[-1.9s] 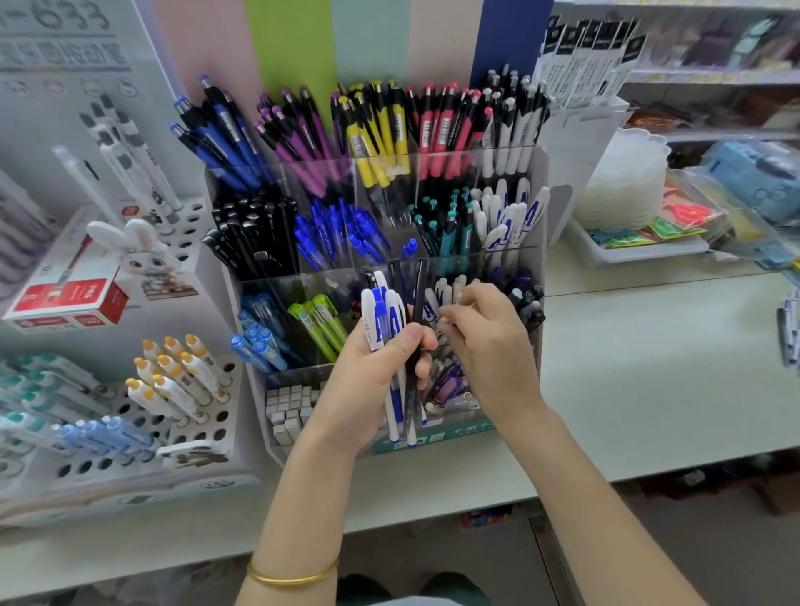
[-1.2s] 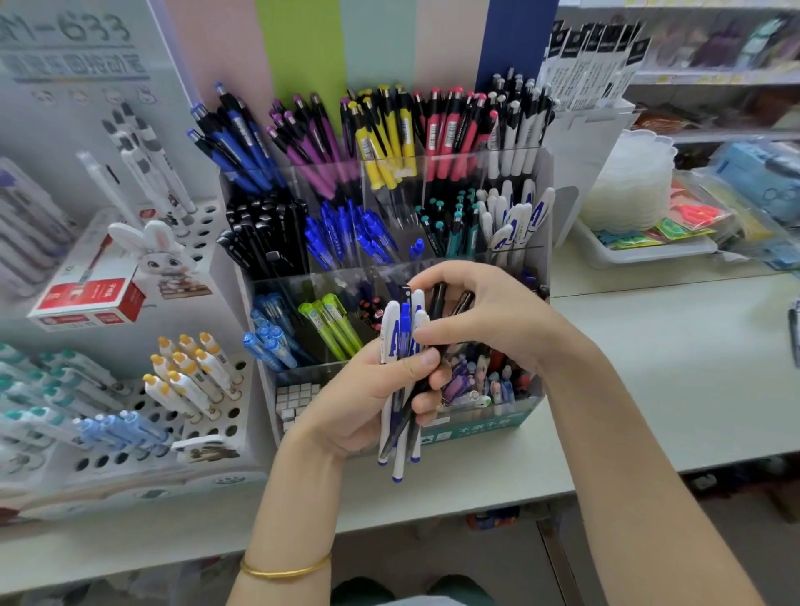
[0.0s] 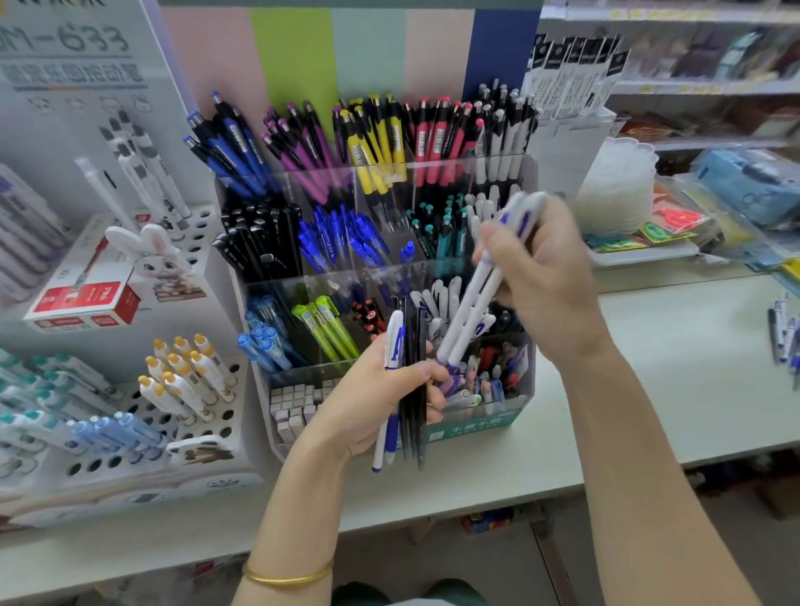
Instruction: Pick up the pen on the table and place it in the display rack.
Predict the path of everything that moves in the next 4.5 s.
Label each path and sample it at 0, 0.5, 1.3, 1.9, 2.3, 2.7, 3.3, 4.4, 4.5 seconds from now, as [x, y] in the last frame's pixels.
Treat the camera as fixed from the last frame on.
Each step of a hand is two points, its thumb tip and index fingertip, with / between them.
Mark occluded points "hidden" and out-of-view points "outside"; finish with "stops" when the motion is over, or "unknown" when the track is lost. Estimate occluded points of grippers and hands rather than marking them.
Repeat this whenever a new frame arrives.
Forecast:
white pens with blue clips: [485, 277] [441, 361] [460, 302] [454, 292] [439, 287] [423, 294] stops
black pens: [415, 381] [405, 303] [374, 307] [376, 310] [381, 311] [378, 309] [372, 304] [357, 351] [344, 349]
translucent blue pen: [392, 406] [408, 324] [365, 322] [366, 328] [371, 327] [366, 325] [362, 321] [332, 359] [319, 358]
left hand: [433, 367]/[436, 362] [433, 338]/[415, 329] [392, 310]/[392, 310] [393, 319]/[394, 318] [400, 318]/[401, 316] [395, 314]/[397, 314] [393, 311]/[393, 306] [375, 328]/[408, 332] [364, 327]/[396, 333]
right hand: [480, 223]/[495, 231] [411, 322]/[430, 326] [464, 277]/[473, 283] [476, 272]/[485, 273] [436, 278]/[451, 277] [429, 298]/[467, 265] [426, 286]/[440, 290] [348, 311]/[353, 320] [334, 313]/[334, 316]

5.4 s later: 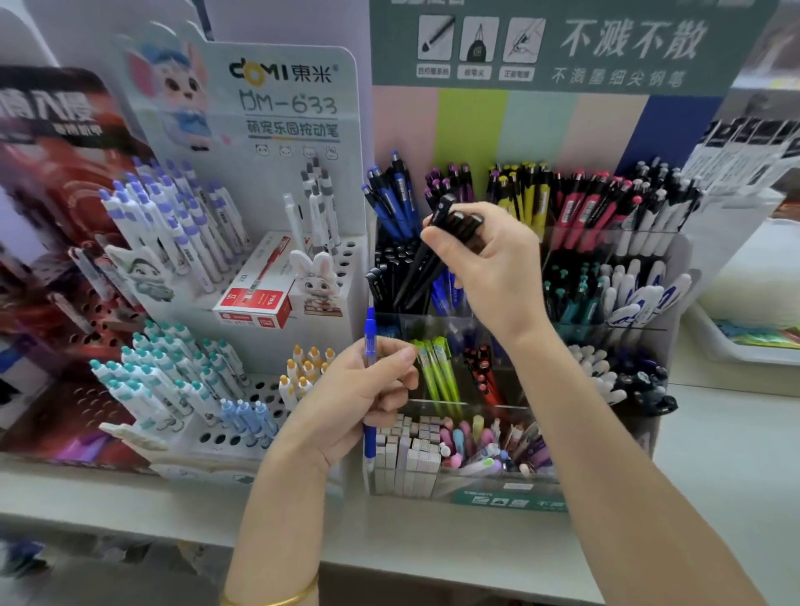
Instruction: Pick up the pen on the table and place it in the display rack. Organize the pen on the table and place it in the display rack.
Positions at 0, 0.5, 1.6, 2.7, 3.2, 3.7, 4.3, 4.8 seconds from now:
black pens: [429, 260] [391, 271] hidden hidden hidden hidden hidden hidden
translucent blue pen: [370, 381] [368, 377] [554, 279] [503, 278] hidden hidden hidden hidden
left hand: [418, 354]/[419, 355] [404, 347]/[406, 348] [492, 360]/[493, 341] [477, 355]/[485, 342] [573, 383]/[581, 377] outside outside outside
right hand: [429, 226]/[435, 219] [397, 284]/[403, 237] [556, 263]/[563, 248] [485, 286]/[515, 270] [599, 334]/[625, 313] outside outside outside

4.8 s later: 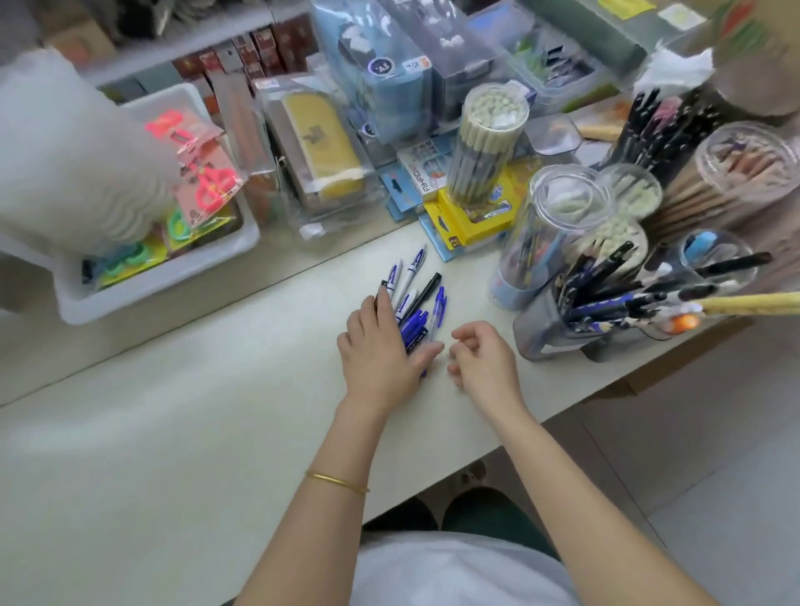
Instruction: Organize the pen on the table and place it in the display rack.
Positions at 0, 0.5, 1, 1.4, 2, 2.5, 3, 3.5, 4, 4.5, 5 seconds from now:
white pens with blue clips: [400, 287] [413, 287] [382, 263] [282, 225] [318, 233] [314, 271] [212, 364] [33, 593] outside outside outside
black pens: [419, 302] [409, 294] [389, 348] [346, 276] [352, 248] [345, 261] [246, 346] [95, 575] outside outside outside
translucent blue pens: [420, 325] [401, 319] [383, 283] [313, 263] [319, 264] [302, 289] [191, 383] outside outside outside outside
left hand: [434, 336]/[376, 286] [412, 351]/[401, 322] [395, 297]/[380, 294] [324, 246]/[314, 244] [361, 273]/[340, 238] [356, 284]/[339, 266] [228, 363]/[231, 327] outside/[37, 595] outside outside outside
right hand: [459, 347]/[452, 338] [464, 332]/[461, 324] [447, 325]/[441, 321] [400, 309]/[372, 330] [338, 263]/[316, 262] [327, 278]/[293, 269] [281, 305]/[261, 318] outside outside outside unknown

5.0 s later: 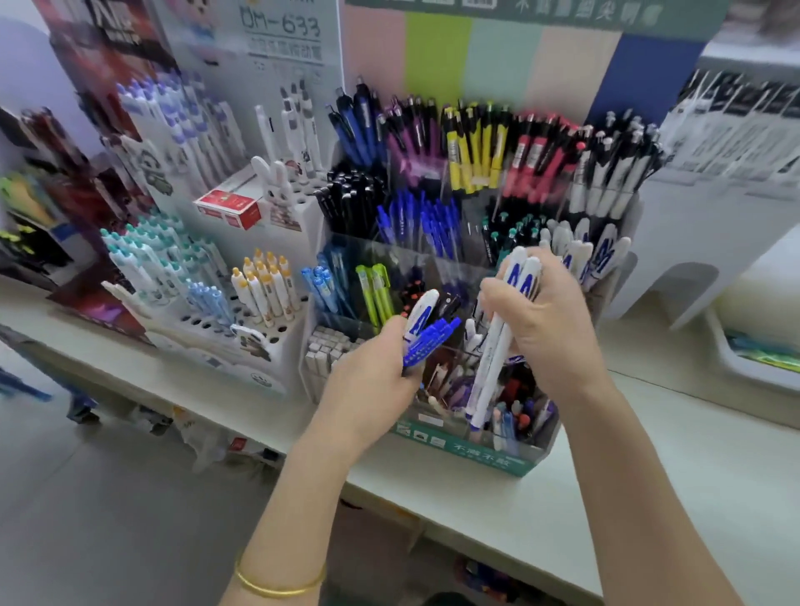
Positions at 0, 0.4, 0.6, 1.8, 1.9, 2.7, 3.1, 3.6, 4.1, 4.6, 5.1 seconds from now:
white pens with blue clips: [500, 335] [434, 356] [434, 377] [476, 316] [489, 315] [464, 303] [472, 320] stops
black pens: [428, 319] hidden hidden [415, 296] [417, 296] [412, 300] [399, 317] [402, 333] [406, 326] [385, 323] [412, 231]
translucent blue pens: [426, 344] [397, 332] [401, 342] [394, 307] [396, 307] [391, 307] [379, 315] [377, 333] [366, 322] [350, 310] [303, 276]
left hand: [421, 358]/[417, 345] [380, 338]/[377, 319] [380, 349]/[382, 329] [410, 332]/[408, 322] [413, 331]/[409, 323] [415, 323]/[413, 315] [418, 325]/[422, 319] [419, 345]/[420, 343] [397, 324]/[430, 327] [386, 310]/[411, 325] [335, 271]/[354, 278]
right hand: [484, 284]/[500, 289] [403, 312]/[410, 315] [416, 329]/[414, 332] [499, 294]/[501, 301] [506, 297]/[513, 301] [463, 319]/[494, 282] [468, 313]/[489, 283] [445, 275]/[453, 254] [427, 283]/[431, 270] [386, 285]/[397, 293] [437, 183]/[440, 192]

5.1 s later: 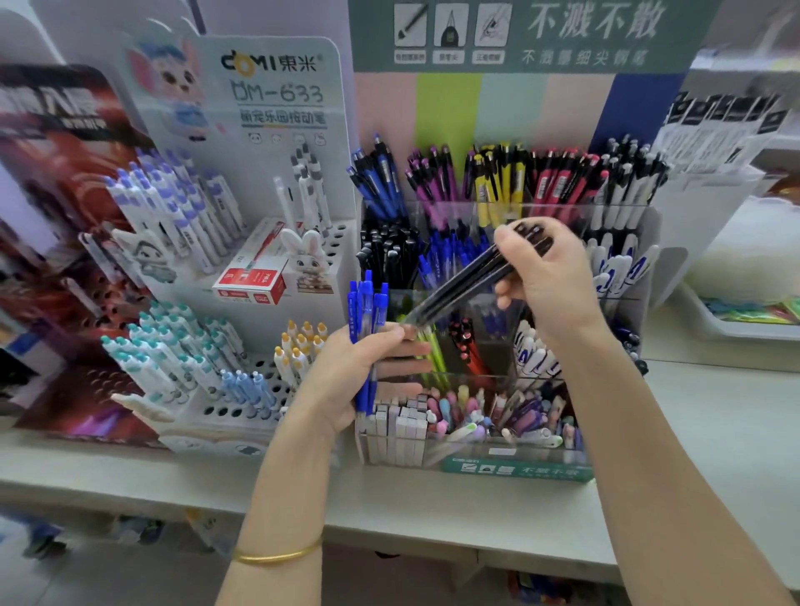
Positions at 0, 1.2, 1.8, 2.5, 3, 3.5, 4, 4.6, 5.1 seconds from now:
black pens: [475, 277] [405, 242] [372, 244] hidden hidden hidden hidden hidden hidden
translucent blue pens: [368, 344] [352, 338] [343, 341] [436, 348] [481, 335] [552, 236] [486, 262] [467, 257] [467, 257]
left hand: [401, 331]/[418, 334] [382, 325]/[395, 321] [371, 327]/[383, 323] [480, 360]/[490, 369] [512, 365]/[526, 363] [487, 338]/[483, 331] [470, 325]/[473, 316] [455, 323]/[459, 316] [449, 327]/[455, 321]
right hand: [497, 230]/[501, 238] [405, 257]/[429, 202] [366, 247]/[390, 218] [435, 322]/[429, 307] [476, 325]/[471, 322] [556, 209]/[561, 218] [484, 258]/[502, 244] [469, 264]/[502, 249] [457, 250]/[492, 243]

